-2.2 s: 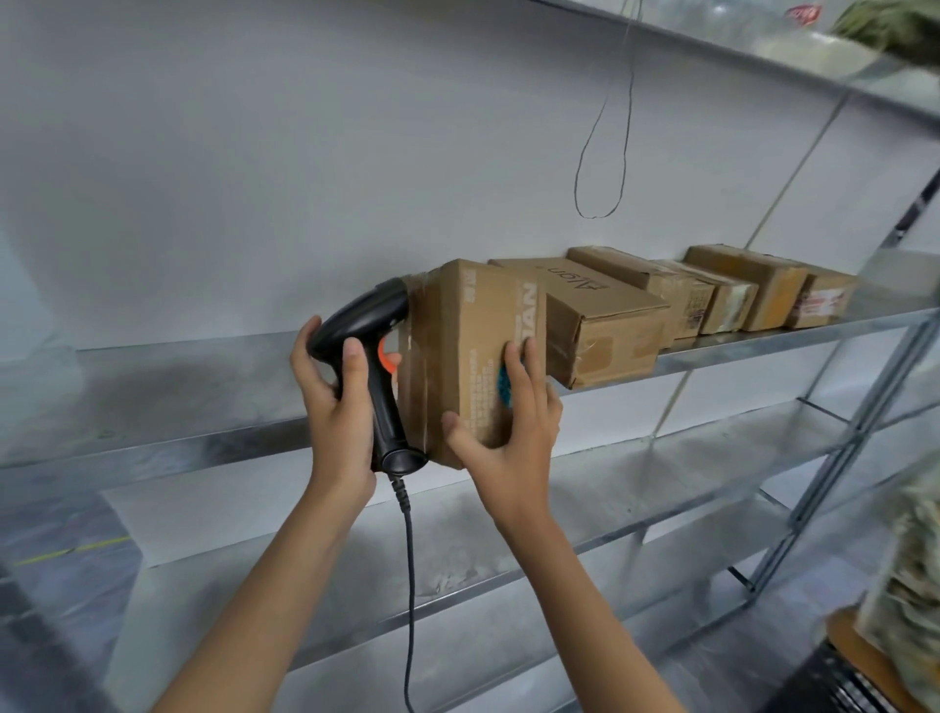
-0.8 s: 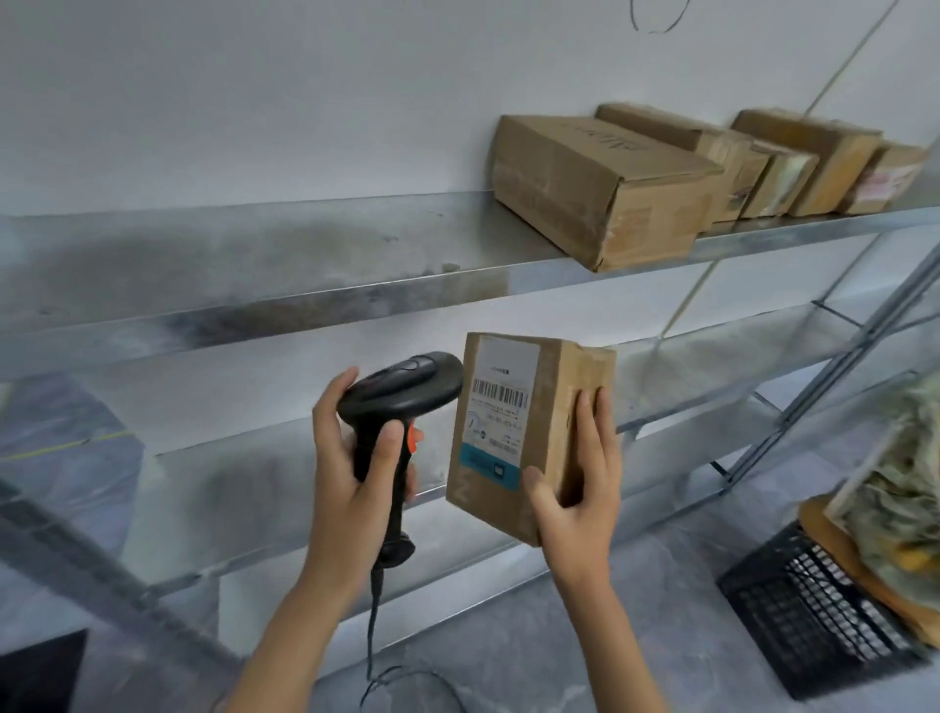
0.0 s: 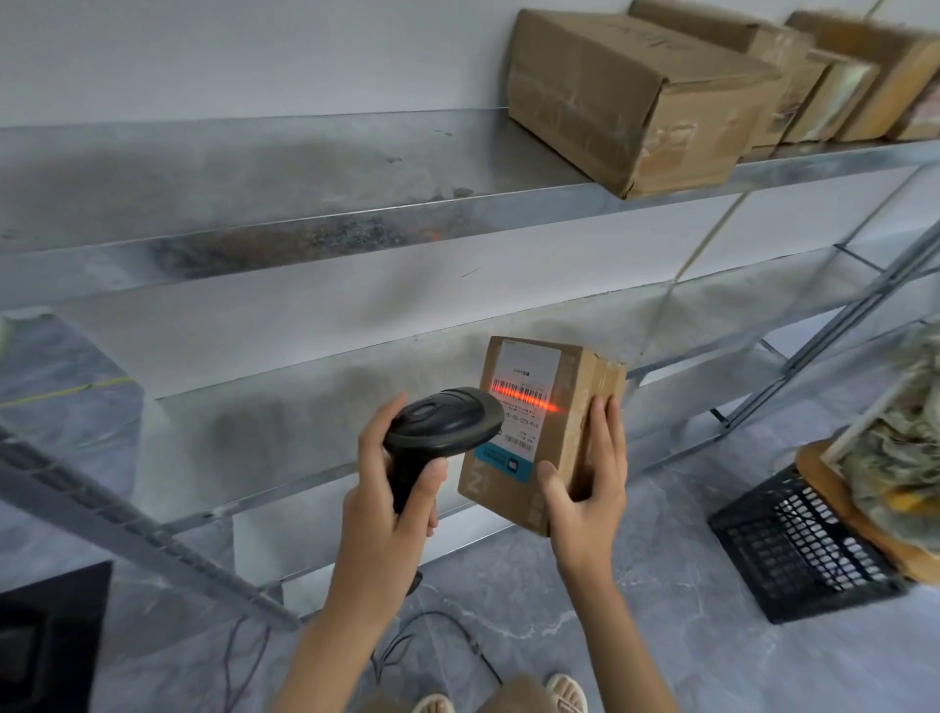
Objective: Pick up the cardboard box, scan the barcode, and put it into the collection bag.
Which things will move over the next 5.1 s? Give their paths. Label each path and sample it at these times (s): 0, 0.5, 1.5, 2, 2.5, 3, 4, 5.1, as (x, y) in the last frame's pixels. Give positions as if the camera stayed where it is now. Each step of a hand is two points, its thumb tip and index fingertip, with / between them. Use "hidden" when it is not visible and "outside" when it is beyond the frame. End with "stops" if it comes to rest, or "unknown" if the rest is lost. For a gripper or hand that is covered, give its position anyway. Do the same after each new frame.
black handheld barcode scanner: (426, 450) (446, 447) (925, 430) outside outside outside outside outside
cardboard box with white and teal label: (539, 432) (563, 435) outside outside outside outside outside hidden
left hand: (442, 467)/(408, 402) (464, 464)/(432, 400) (930, 441)/(929, 394) outside outside outside outside outside
right hand: (543, 458)/(598, 396) (565, 463)/(615, 405) outside outside outside outside outside (794, 480)/(768, 388)

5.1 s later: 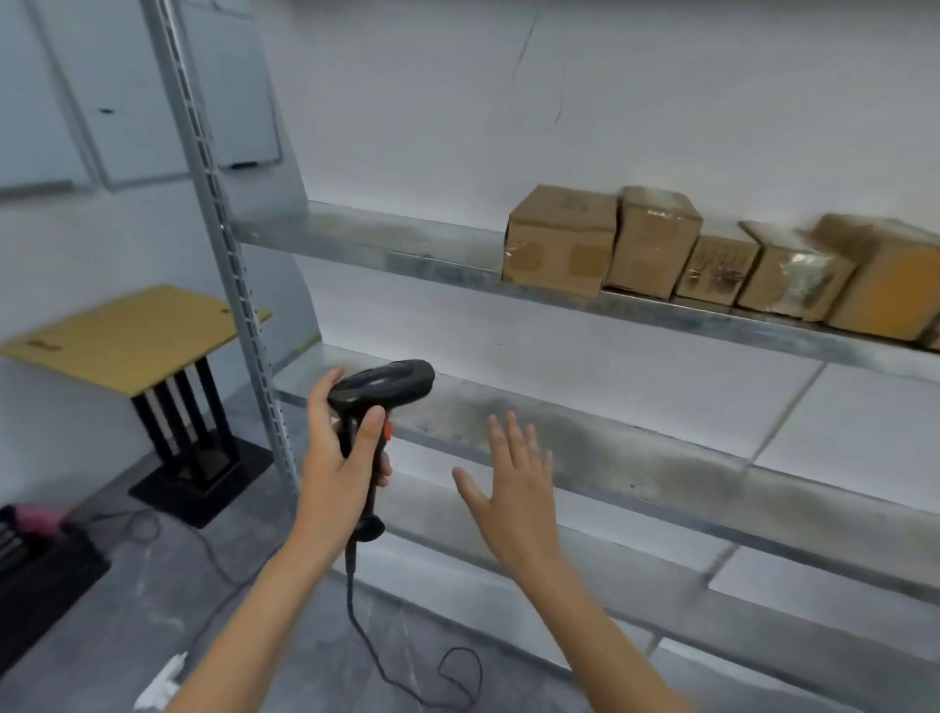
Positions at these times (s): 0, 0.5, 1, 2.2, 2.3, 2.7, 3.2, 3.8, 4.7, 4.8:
black handheld barcode scanner: (369, 416) (411, 222) (448, 190) (449, 185) (457, 189) (478, 201) (476, 223) (412, 286) (391, 346) (389, 345)
large flat cardboard box with black lettering: (560, 241) (560, 241) (546, 232) (544, 204) (552, 206) (570, 218) (539, 226) (485, 337) (473, 427) (471, 428)
left hand: (378, 404)/(350, 358) (413, 206)/(392, 176) (450, 175)/(442, 153) (443, 166)/(445, 148) (453, 174)/(454, 153) (471, 178)/(473, 163) (468, 202)/(476, 195) (406, 272)/(413, 252) (394, 358)/(388, 324) (392, 359)/(387, 324)
right hand: (460, 462)/(496, 409) (490, 233)/(534, 196) (505, 214)/(572, 200) (498, 231)/(564, 182) (517, 231)/(570, 181) (515, 232)/(585, 191) (501, 231)/(568, 186) (464, 328)/(516, 301) (453, 416)/(500, 398) (450, 417)/(497, 399)

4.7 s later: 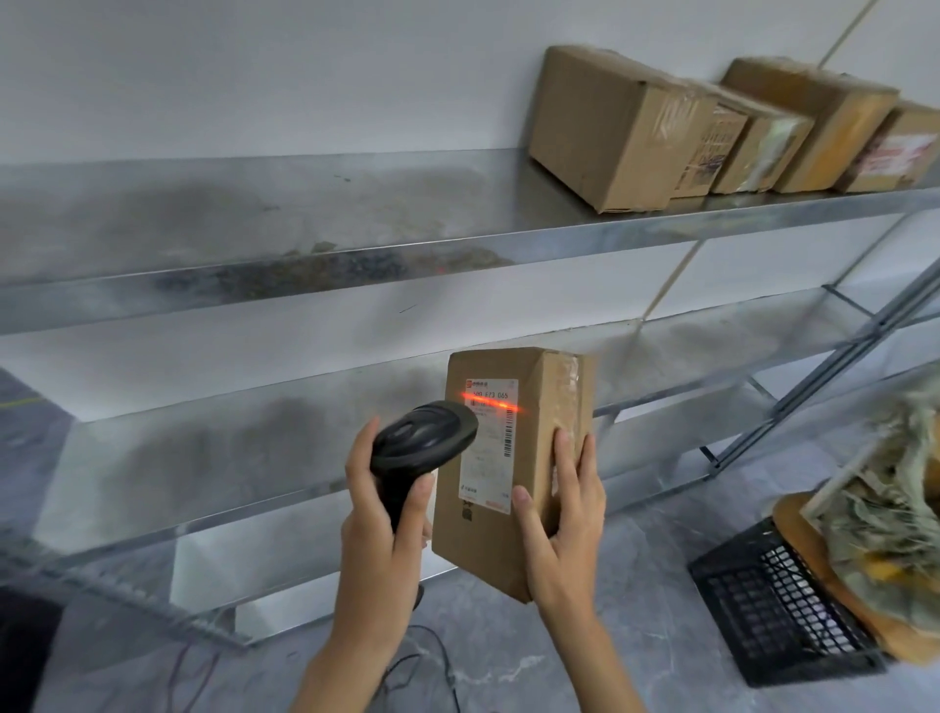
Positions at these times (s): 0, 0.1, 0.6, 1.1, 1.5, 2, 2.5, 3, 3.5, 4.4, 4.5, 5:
black handheld barcode scanner: (410, 463) (409, 466) (380, 479) (380, 470) (579, 453) (918, 504) outside outside outside (910, 344) (859, 356) (746, 421)
large flat cardboard box with black lettering: (513, 468) (510, 470) (496, 480) (489, 479) (671, 521) outside outside outside outside outside outside hidden
left hand: (426, 478)/(380, 428) (427, 485)/(379, 430) (407, 491)/(360, 448) (399, 492)/(365, 434) (592, 466)/(575, 411) (935, 520)/(934, 462) outside outside outside (916, 342)/(905, 312) (869, 354)/(847, 325) (743, 412)/(736, 379)
right hand: (519, 487)/(564, 428) (515, 491)/(561, 432) (500, 498)/(547, 439) (494, 500)/(537, 442) (657, 538)/(721, 496) outside outside outside outside outside (901, 368)/(919, 343) (747, 437)/(749, 392)

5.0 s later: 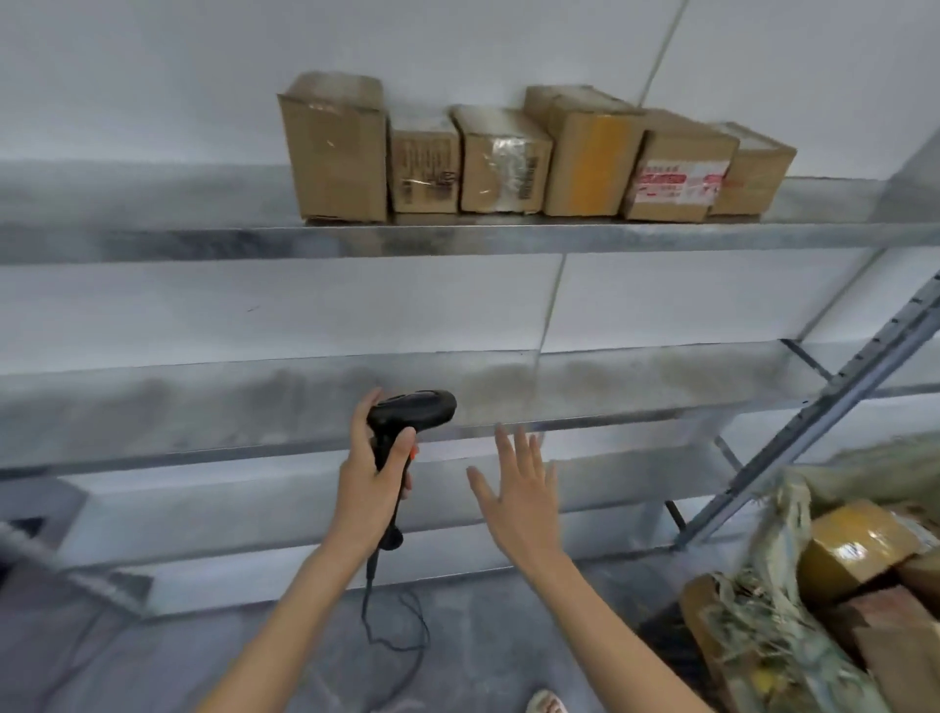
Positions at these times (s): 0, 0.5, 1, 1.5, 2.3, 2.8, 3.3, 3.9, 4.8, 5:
black handheld barcode scanner: (399, 434) (207, 200) (194, 101) (173, 153) (84, 169) (26, 168) (56, 170) outside outside outside
plain taped cardboard box with white label: (338, 150) (338, 150) (338, 150) (276, 136) (214, 170) (151, 168) (185, 158) (133, 242) (237, 439) (234, 444)
left hand: (408, 426)/(386, 388) (204, 173)/(145, 127) (189, 68)/(137, 32) (136, 113)/(132, 120) (29, 126)/(43, 126) outside (0, 127)/(10, 122) outside (26, 486)/outside (29, 487)/outside
right hand: (473, 464)/(502, 419) (300, 244)/(325, 174) (247, 79)/(315, 46) (228, 141)/(271, 72) (140, 229)/(224, 137) (125, 207)/(187, 125) (111, 202)/(219, 134) (162, 276)/(198, 204) (228, 475)/(279, 409) (225, 479)/(277, 415)

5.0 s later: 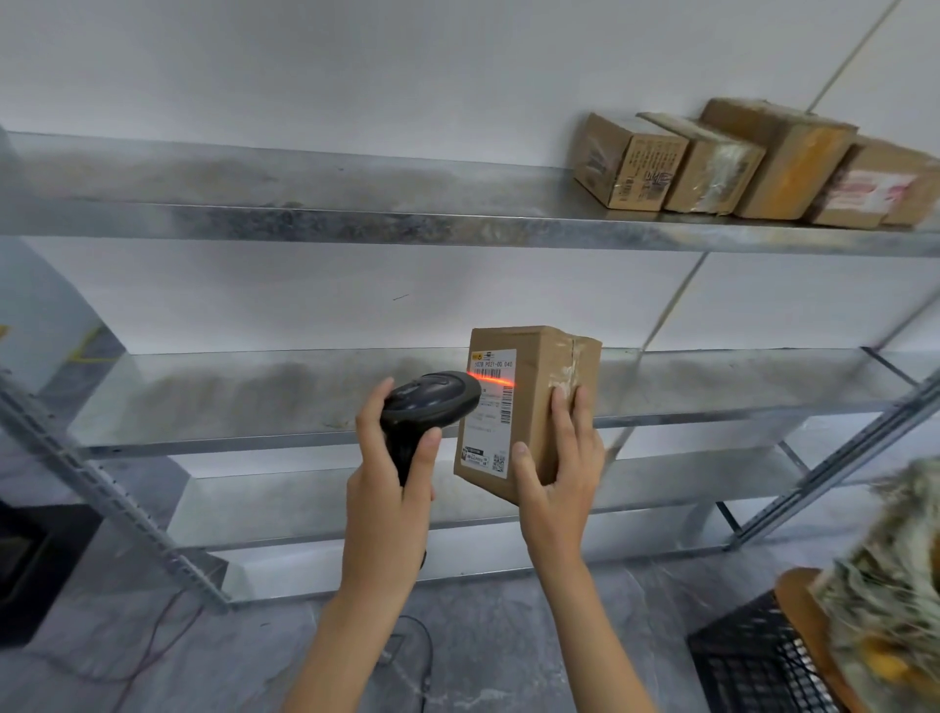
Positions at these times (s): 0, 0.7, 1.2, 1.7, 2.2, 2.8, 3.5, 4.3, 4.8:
black handheld barcode scanner: (420, 418) (421, 403) (611, 372) (864, 416) outside outside outside (743, 306) (637, 102)
plain taped cardboard box with white label: (526, 412) (529, 402) (705, 422) outside outside outside outside hidden hidden
left hand: (438, 435)/(405, 384) (441, 416)/(405, 370) (626, 375)/(607, 333) (875, 419)/(880, 382) outside outside outside (759, 315)/(726, 278) (646, 95)/(637, 36)
right hand: (521, 443)/(559, 387) (526, 434)/(560, 380) (697, 453)/(747, 413) outside outside outside outside (713, 418)/(726, 367) (627, 160)/(661, 95)

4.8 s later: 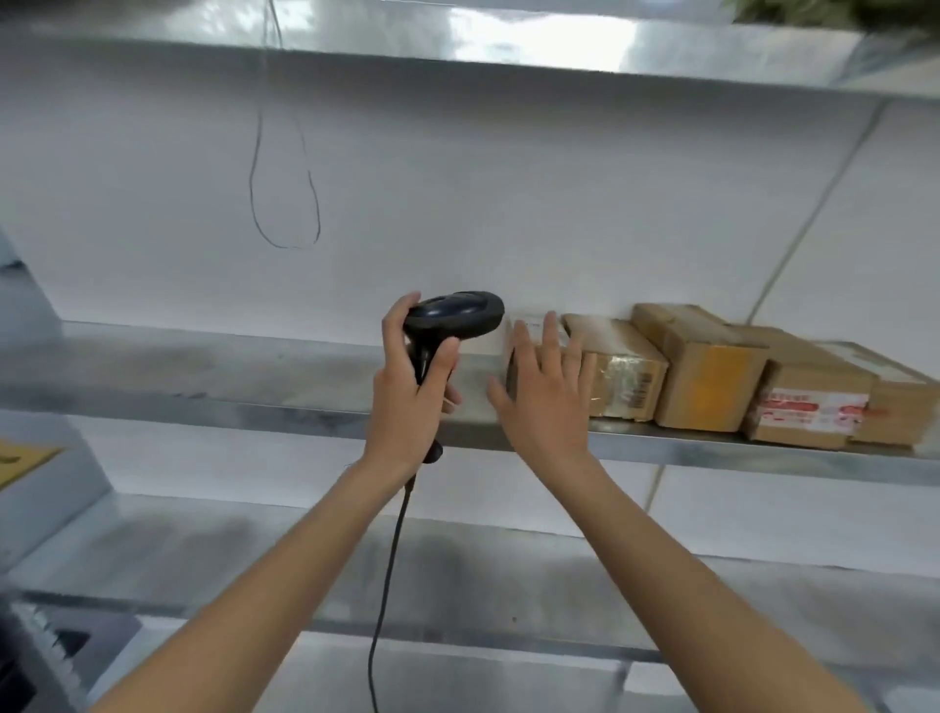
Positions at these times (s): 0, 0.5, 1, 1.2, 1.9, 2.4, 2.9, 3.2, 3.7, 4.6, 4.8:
black handheld barcode scanner: (439, 341) (401, 337) (407, 333) (403, 337) (359, 379) (289, 401) (287, 427) (285, 430) (276, 439) (572, 502) (743, 574)
small printed box with green-edged label: (532, 353) (531, 354) (470, 381) (469, 377) (435, 377) (425, 400) (425, 400) (425, 399) (429, 396) (684, 565) (855, 658)
left hand: (452, 334)/(426, 292) (404, 320)/(382, 294) (398, 307)/(381, 298) (390, 309)/(377, 304) (348, 353)/(337, 341) (297, 397)/(265, 350) (299, 441)/(263, 384) (300, 449)/(265, 390) (294, 452)/(257, 395) (588, 501)/(562, 448) (761, 576)/(735, 517)
right hand: (490, 374)/(524, 317) (504, 356)/(521, 348) (456, 340)/(503, 318) (445, 351)/(473, 353) (381, 431)/(466, 339) (361, 453)/(447, 376) (359, 451)/(442, 378) (357, 450)/(441, 377) (361, 446)/(452, 375) (615, 597)/(751, 560) (779, 677)/outside

